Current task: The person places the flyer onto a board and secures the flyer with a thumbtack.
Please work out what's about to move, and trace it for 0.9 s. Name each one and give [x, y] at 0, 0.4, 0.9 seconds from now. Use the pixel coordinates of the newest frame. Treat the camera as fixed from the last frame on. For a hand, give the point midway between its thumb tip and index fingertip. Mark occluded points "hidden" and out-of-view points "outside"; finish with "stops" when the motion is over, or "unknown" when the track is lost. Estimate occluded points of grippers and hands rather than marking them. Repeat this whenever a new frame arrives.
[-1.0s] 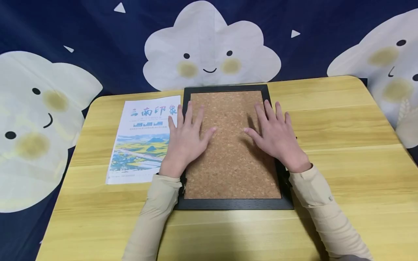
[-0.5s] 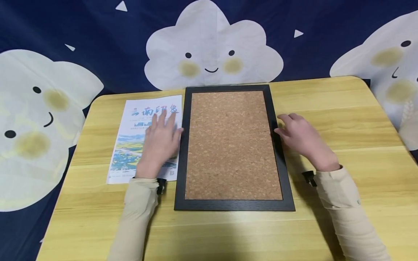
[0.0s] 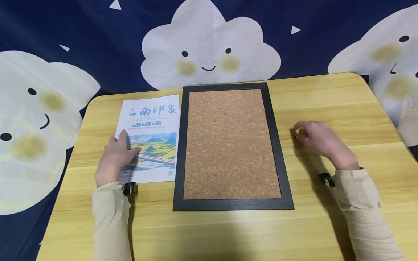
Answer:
printed landscape flyer: [145, 138] [146, 137] [139, 131]
left hand: [129, 139] [124, 139] [101, 123]
right hand: [299, 132] [296, 138] [294, 140]

